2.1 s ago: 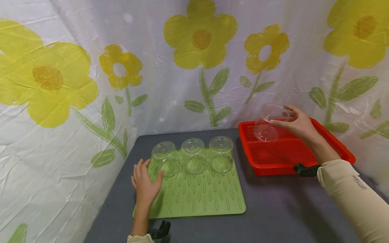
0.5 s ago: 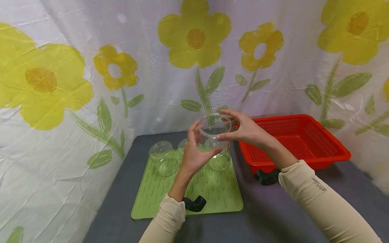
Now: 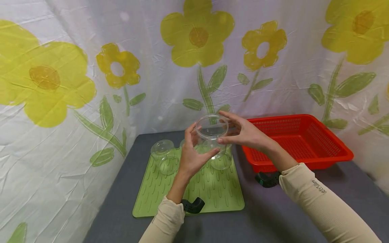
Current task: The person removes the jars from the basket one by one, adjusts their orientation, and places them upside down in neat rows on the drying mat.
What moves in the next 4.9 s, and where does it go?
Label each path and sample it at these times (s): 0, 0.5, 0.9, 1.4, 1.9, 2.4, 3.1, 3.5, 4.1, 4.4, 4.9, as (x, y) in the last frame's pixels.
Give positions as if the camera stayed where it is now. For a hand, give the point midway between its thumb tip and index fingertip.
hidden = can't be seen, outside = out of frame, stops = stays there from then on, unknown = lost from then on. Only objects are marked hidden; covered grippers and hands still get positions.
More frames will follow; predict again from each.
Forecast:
clear plastic jar: (211, 135) (207, 136) (209, 138) (211, 140) (217, 144) (219, 154) (220, 159) (220, 160) (214, 159) stops
left hand: (204, 136) (198, 138) (196, 140) (197, 142) (194, 143) (202, 144) (207, 151) (207, 154) (198, 153) stops
right hand: (215, 125) (216, 134) (213, 139) (213, 141) (217, 145) (217, 156) (217, 162) (217, 164) (224, 154) stops

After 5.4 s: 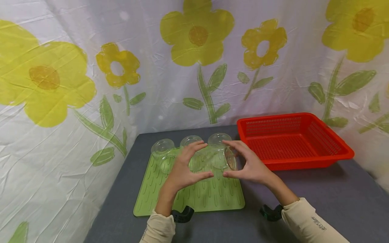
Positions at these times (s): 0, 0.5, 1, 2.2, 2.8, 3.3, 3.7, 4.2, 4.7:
clear plastic jar: (213, 159) (218, 162) (217, 162) (208, 158) (200, 165) (186, 170) (172, 175) (168, 174) (165, 178)
left hand: (206, 159) (214, 164) (211, 163) (191, 156) (149, 157) (148, 176) (149, 177) unknown
right hand: (219, 157) (216, 161) (215, 159) (209, 152) (201, 158) (185, 163) (171, 167) (166, 167) (162, 169)

